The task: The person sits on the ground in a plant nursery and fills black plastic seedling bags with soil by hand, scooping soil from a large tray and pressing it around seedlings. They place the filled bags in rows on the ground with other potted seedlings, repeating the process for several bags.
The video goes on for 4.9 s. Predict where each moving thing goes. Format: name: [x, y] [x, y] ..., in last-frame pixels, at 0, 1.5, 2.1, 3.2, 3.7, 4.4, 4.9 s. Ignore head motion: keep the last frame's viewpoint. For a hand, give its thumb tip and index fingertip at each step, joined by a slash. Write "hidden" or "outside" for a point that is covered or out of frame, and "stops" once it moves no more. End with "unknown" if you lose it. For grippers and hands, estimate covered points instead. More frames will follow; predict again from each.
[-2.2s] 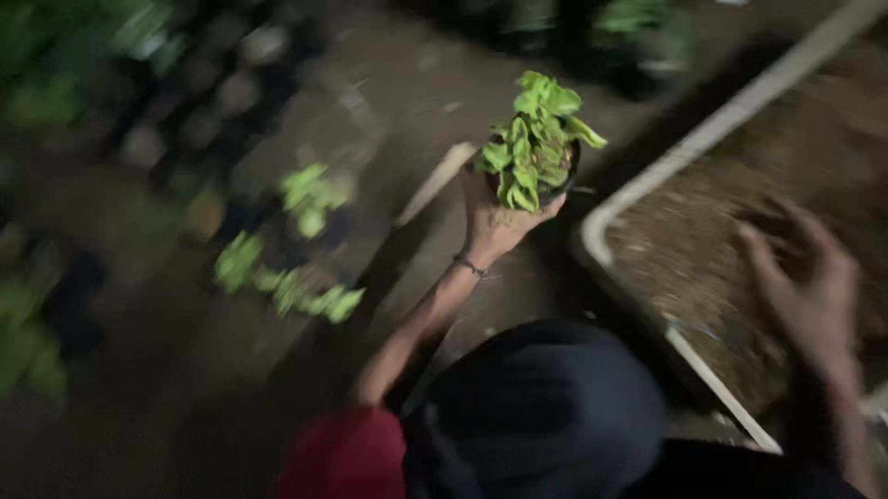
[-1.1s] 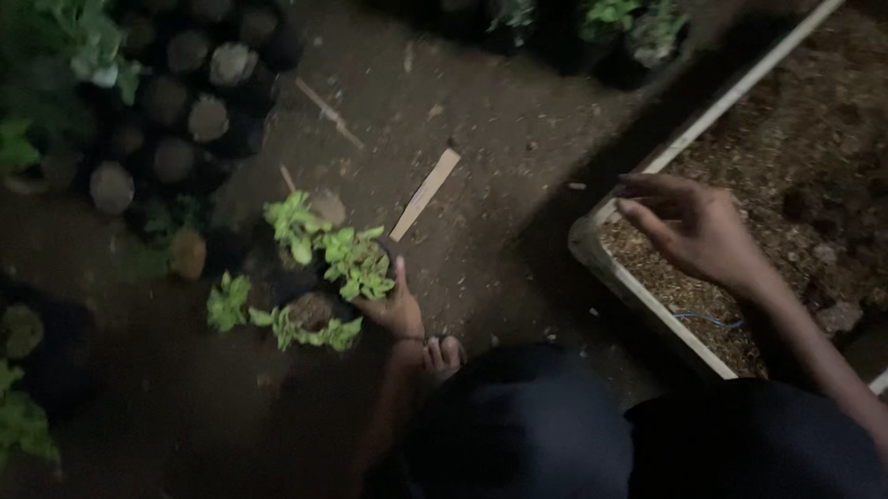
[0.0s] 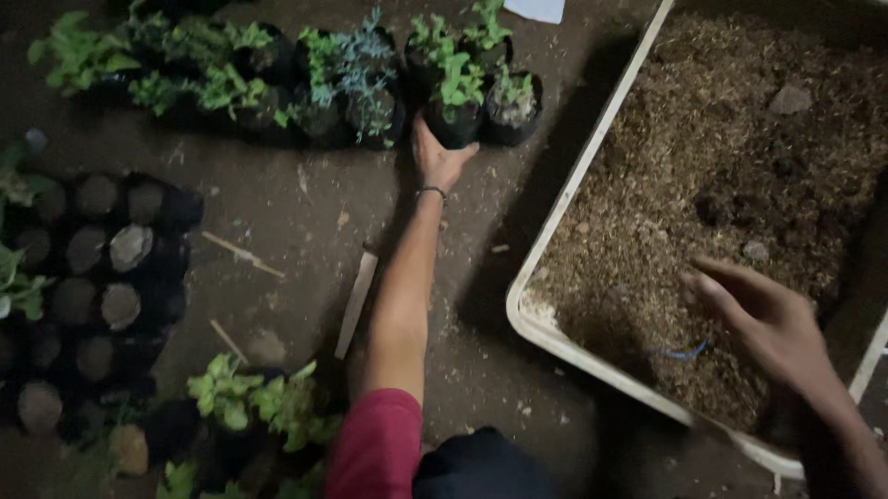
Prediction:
black seedling bag with tall green plant: [454, 111] [620, 244] [744, 325] [765, 332] [758, 361] [772, 325] [674, 271]
left hand: [480, 140]/[420, 98] [598, 258]/[546, 162] [689, 338]/[659, 246] [700, 332]/[684, 245] [693, 411]/[687, 261] [752, 395]/[736, 258] [698, 337]/[682, 249]
right hand: [708, 285]/[702, 262] [640, 368]/[663, 338] [678, 373]/[689, 363] [704, 353]/[724, 304] [674, 366]/[771, 311] [701, 332]/[814, 287] [677, 343]/[747, 288]

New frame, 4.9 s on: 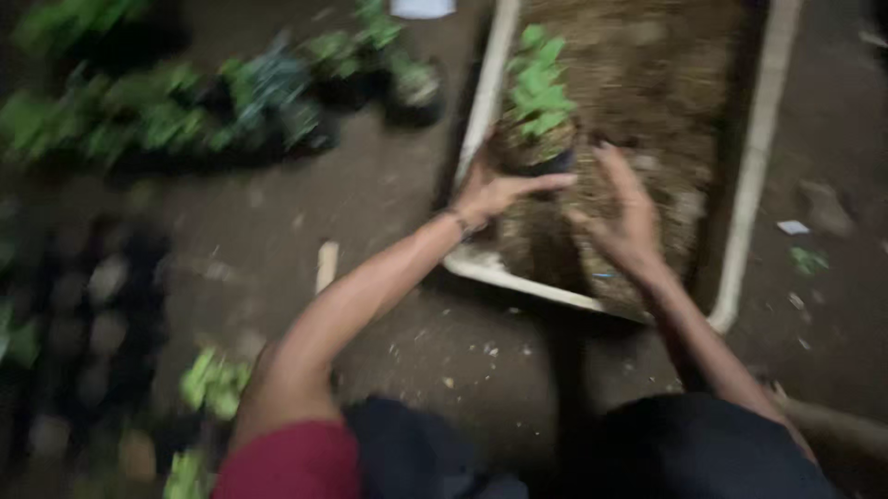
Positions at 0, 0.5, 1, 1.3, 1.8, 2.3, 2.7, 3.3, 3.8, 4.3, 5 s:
black seedling bag with tall green plant: [534, 139] [325, 179] [189, 214] [192, 227] [200, 234] stops
black seedling bag with small sprout: [413, 91] [413, 91] [413, 91] [413, 91] [413, 91] [424, 78] [388, 93] [502, 185] [517, 201] [518, 201] [543, 185]
left hand: [566, 186]/[546, 128] [377, 185]/[322, 175] [221, 194]/[163, 227] [221, 202]/[174, 249] [428, 149]/[382, 135] [456, 90]/[399, 82] [427, 99]/[399, 88] [535, 221]/[487, 170] [538, 237]/[488, 184] [539, 241]/[513, 204] [567, 219]/[515, 157]
right hand: [570, 209]/[598, 144] [589, 211]/[601, 173] [590, 208]/[600, 167] [562, 197]/[582, 157] [553, 184]/[571, 148] [634, 212]/[654, 178] [595, 225]/[602, 186] [554, 225]/[543, 207] [583, 219]/[584, 200] [577, 174]/[573, 160] [611, 194]/[582, 185]

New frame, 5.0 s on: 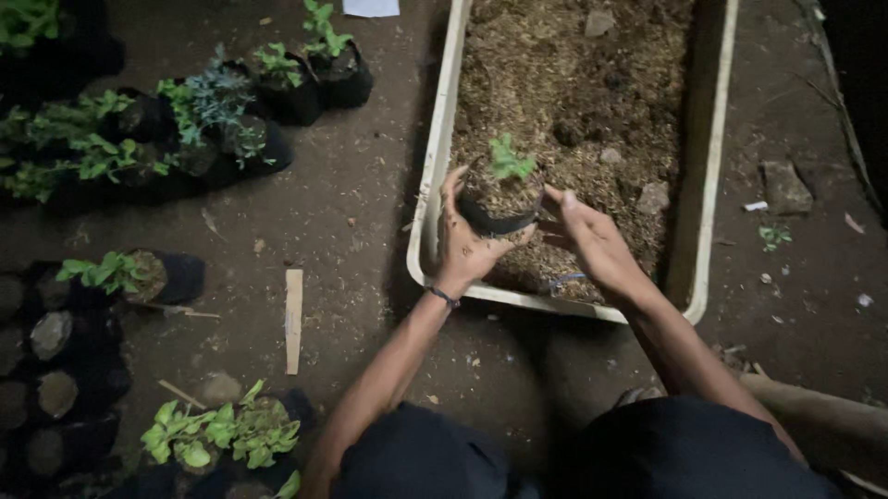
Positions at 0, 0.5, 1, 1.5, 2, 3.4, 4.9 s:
black seedling bag with small sprout: [499, 197] [432, 165] [217, 233] [217, 259] stops
black seedling bag with slender leafy plant: [340, 72] [340, 72] [340, 72] [340, 72] [340, 72] [482, 133] [522, 223]
left hand: [529, 228]/[470, 168] [466, 194]/[426, 158] [255, 216]/[198, 244] [272, 235]/[219, 289] [387, 102]/[340, 90] [515, 177]/[478, 113] [532, 268]/[486, 191]
right hand: [570, 201]/[542, 190] [539, 190]/[534, 176] [539, 190]/[539, 181] [539, 194]/[537, 188] [557, 213]/[566, 183] [546, 201]/[551, 161] [579, 241]/[577, 226]

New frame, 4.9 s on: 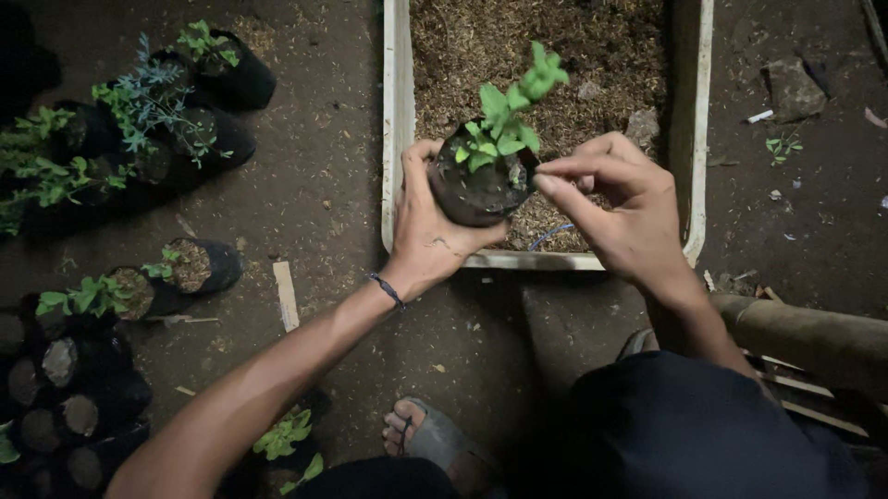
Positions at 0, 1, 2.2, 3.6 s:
black seedling bag with slender leafy plant: [481, 176] [456, 174] [479, 174] [547, 149]
left hand: [505, 222]/[441, 146] [492, 214]/[421, 149] [500, 211]/[446, 154] [478, 232]/[476, 160]
right hand: [547, 186]/[543, 168] [695, 84]/[738, 55] [542, 199]/[534, 162] [530, 193]/[568, 128]

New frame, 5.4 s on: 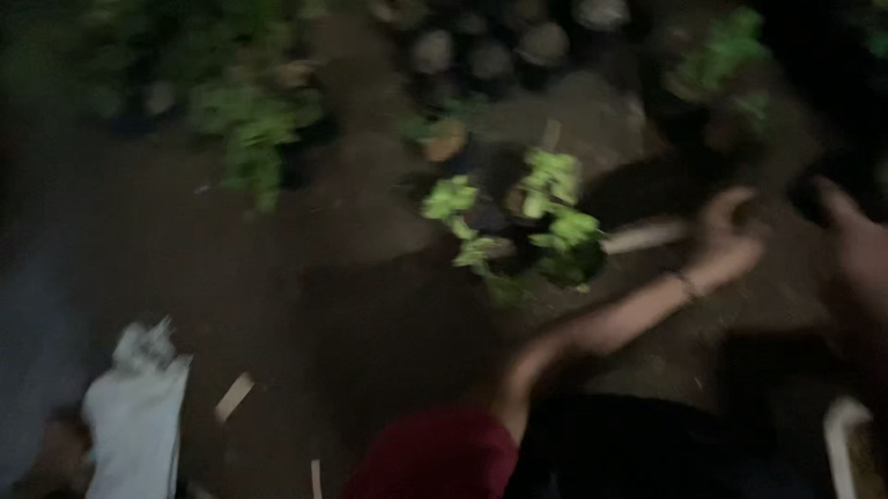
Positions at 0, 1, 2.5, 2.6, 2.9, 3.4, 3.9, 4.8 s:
left hand: [768, 216]/[753, 184] [724, 180]/[743, 191] [746, 214]/[731, 198] [749, 228]/[737, 202] [751, 241]/[744, 207] [755, 239]/[732, 206] [755, 236]/[734, 208] outside
right hand: [816, 214]/outside [753, 192]/[842, 181] [831, 233]/[828, 246] outside [884, 232]/outside outside outside outside

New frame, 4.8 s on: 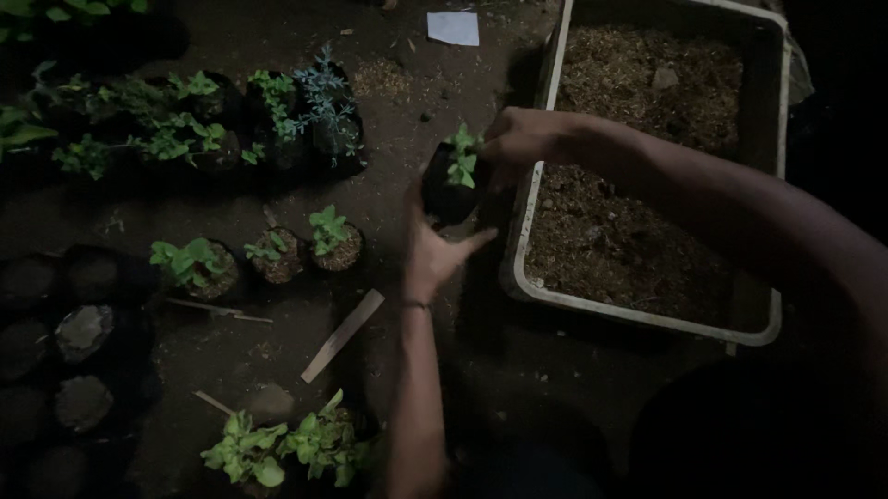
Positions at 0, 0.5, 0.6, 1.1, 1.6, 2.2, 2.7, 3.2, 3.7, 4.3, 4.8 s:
black seedling bag with short green plant: [454, 182] [467, 162] [476, 162] [542, 127] [573, 130] [605, 153] [615, 169] [627, 181] [671, 173] [709, 143] [622, 84]
left hand: [490, 230]/[421, 168] [498, 186]/[452, 138] [508, 183]/[465, 141] [571, 151]/[533, 117] [589, 161]/[555, 113] [607, 177]/[595, 120] [582, 180]/[610, 132] [585, 187]/[618, 141] [680, 190]/[677, 118] [604, 186]/[623, 143] [554, 230]/[520, 202]
right hand: [479, 156]/[484, 169] [579, 127]/[596, 101] [554, 167]/[596, 118] [582, 161]/[578, 166] [749, 28]/[663, 37] [588, 255]/[594, 230] [592, 286]/[587, 274] [683, 168]/[690, 154] [681, 196]/[719, 139] [681, 152]/[727, 114] [597, 152]/[603, 102]

